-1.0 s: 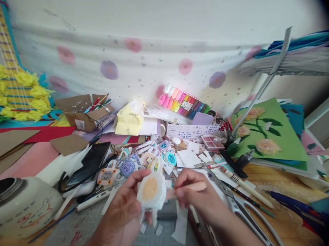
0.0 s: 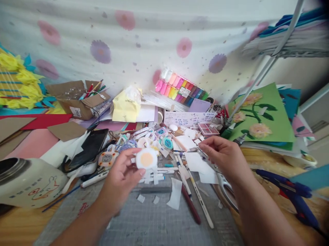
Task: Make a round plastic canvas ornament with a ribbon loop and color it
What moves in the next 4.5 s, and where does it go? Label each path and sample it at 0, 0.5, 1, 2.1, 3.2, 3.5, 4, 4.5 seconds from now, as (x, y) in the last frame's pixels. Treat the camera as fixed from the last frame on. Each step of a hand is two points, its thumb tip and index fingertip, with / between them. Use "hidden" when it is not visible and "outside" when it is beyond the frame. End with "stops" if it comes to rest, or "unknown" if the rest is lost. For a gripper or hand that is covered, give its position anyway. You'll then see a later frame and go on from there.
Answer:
round white ornament with peach center and ribbon loop: (147, 160) (139, 153) (140, 154) (146, 165) (152, 172) (148, 163) (153, 170) (154, 173)
white marker with purple tip: hidden hidden hidden hidden hidden (192, 150) (194, 166) (178, 182)
left hand: (146, 166)/(141, 151) (139, 161)/(132, 146) (140, 161)/(133, 148) (140, 170)/(140, 153) (147, 180)/(146, 159) (146, 170)/(141, 153) (153, 179)/(149, 161) (156, 181)/(151, 162)
right hand: (199, 144)/(198, 147) (200, 189)/(196, 193) (189, 167)/(186, 169) (150, 179)/(147, 183) (154, 187)/(146, 183) (183, 155)/(172, 151) (184, 162)/(185, 145) (169, 164)/(172, 161)

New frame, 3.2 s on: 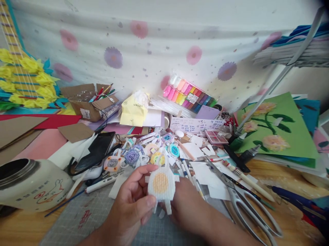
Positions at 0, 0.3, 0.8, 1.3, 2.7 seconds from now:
round white ornament with peach center and ribbon loop: (161, 184) (157, 172) (162, 181) (163, 184) (165, 193)
white marker with purple tip: hidden (204, 161) (211, 182) (190, 198) (213, 179)
left hand: (157, 192)/(155, 168) (155, 180)/(150, 161) (162, 190)/(157, 170) (165, 193)/(159, 171) (167, 204)/(163, 177)
right hand: (161, 199)/(153, 193) (194, 165)/(182, 161) (199, 176)/(199, 157) (179, 176)/(183, 172) (188, 185)/(192, 184)

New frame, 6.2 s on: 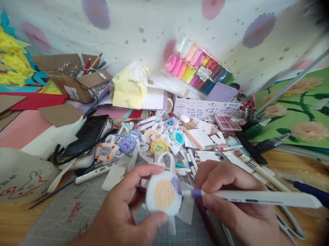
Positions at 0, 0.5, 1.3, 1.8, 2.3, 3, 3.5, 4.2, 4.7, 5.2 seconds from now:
round white ornament with peach center and ribbon loop: (164, 194) (163, 193) (160, 188) hidden hidden (156, 185) (159, 181) (159, 181) (158, 180) (156, 178)
white marker with purple tip: (251, 197) (251, 215) (255, 207) (252, 201) (252, 197) (238, 213) (229, 217) (226, 230) (236, 224) (219, 232)
right hand: (203, 197)/(211, 204) (200, 206)/(203, 214) (201, 197)/(205, 206) (198, 194)/(203, 196) (204, 193)/(210, 197) (197, 209)/(198, 215) (197, 206)/(198, 213) (186, 222)/(190, 219) (195, 214)/(195, 221) (193, 219)/(193, 223)

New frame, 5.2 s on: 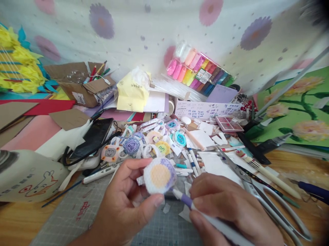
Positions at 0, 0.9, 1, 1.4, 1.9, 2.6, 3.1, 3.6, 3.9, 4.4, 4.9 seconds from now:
round white ornament with peach center and ribbon loop: (159, 176) (159, 176) (160, 176) (159, 176) (160, 176) (174, 181) (170, 189) (173, 194) (173, 194) (169, 189) (166, 184)
white marker with purple tip: (218, 224) (223, 219) (217, 222) (230, 215) (248, 202) (223, 171) (250, 161) (241, 184) (239, 184) (246, 189) (254, 202)
left hand: (165, 189)/(150, 164) (165, 189)/(150, 164) (166, 190)/(150, 164) (166, 187)/(150, 164) (165, 187)/(151, 166) (168, 195)/(151, 177) (168, 207)/(164, 173) (169, 211)/(166, 177) (170, 210)/(166, 177) (170, 204)/(161, 173) (165, 198)/(156, 170)
right hand: (195, 214)/(194, 215) (195, 210)/(193, 211) (194, 212)/(193, 213) (198, 200)/(200, 201) (198, 187)/(196, 171) (192, 181)/(194, 161) (227, 154)/(204, 143) (205, 179)/(213, 183) (204, 179)/(211, 183) (207, 182)/(217, 190) (208, 187)/(216, 196)

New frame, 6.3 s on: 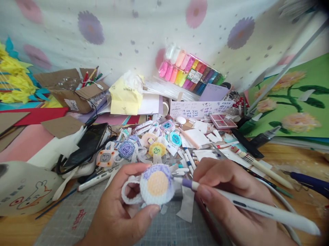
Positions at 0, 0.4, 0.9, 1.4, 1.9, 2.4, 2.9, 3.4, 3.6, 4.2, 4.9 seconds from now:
round white ornament with peach center and ribbon loop: (157, 184) (156, 183) (156, 184) (156, 184) (162, 189) (159, 185) (158, 184) (155, 181) (154, 181) (152, 181) (151, 180)
white marker with purple tip: (244, 204) (242, 198) (243, 199) (247, 200) (247, 194) (243, 192) (250, 200) (244, 210) (230, 219) (206, 217) (208, 216)
left hand: (159, 196)/(148, 172) (161, 194)/(148, 170) (160, 196)/(148, 170) (160, 196)/(147, 171) (163, 205)/(154, 174) (159, 201)/(150, 171) (160, 198)/(148, 171) (159, 194)/(145, 170) (157, 195)/(144, 170) (155, 195)/(142, 172) (155, 193)/(141, 171)
right hand: (202, 189)/(213, 203) (201, 187)/(209, 199) (201, 185)/(210, 197) (203, 186)/(212, 199) (203, 181)/(211, 195) (204, 180)/(214, 194) (201, 182)/(210, 196) (200, 191)/(206, 206) (195, 200)/(198, 212) (183, 207)/(179, 210) unknown

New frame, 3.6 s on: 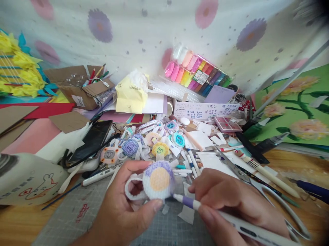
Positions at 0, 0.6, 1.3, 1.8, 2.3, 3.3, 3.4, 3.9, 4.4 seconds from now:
white marker with purple tip: (239, 224) (213, 220) (215, 219) (215, 219) (215, 217) (212, 226) (217, 223) (223, 218) (223, 228)
left hand: (161, 195)/(149, 168) (159, 194)/(147, 171) (159, 192)/(146, 170) (158, 190)/(145, 168) (157, 189)/(143, 169) (158, 191)/(143, 169) (159, 192)/(143, 169) stops
right hand: (201, 203)/(205, 215) (189, 208)/(186, 212) unknown

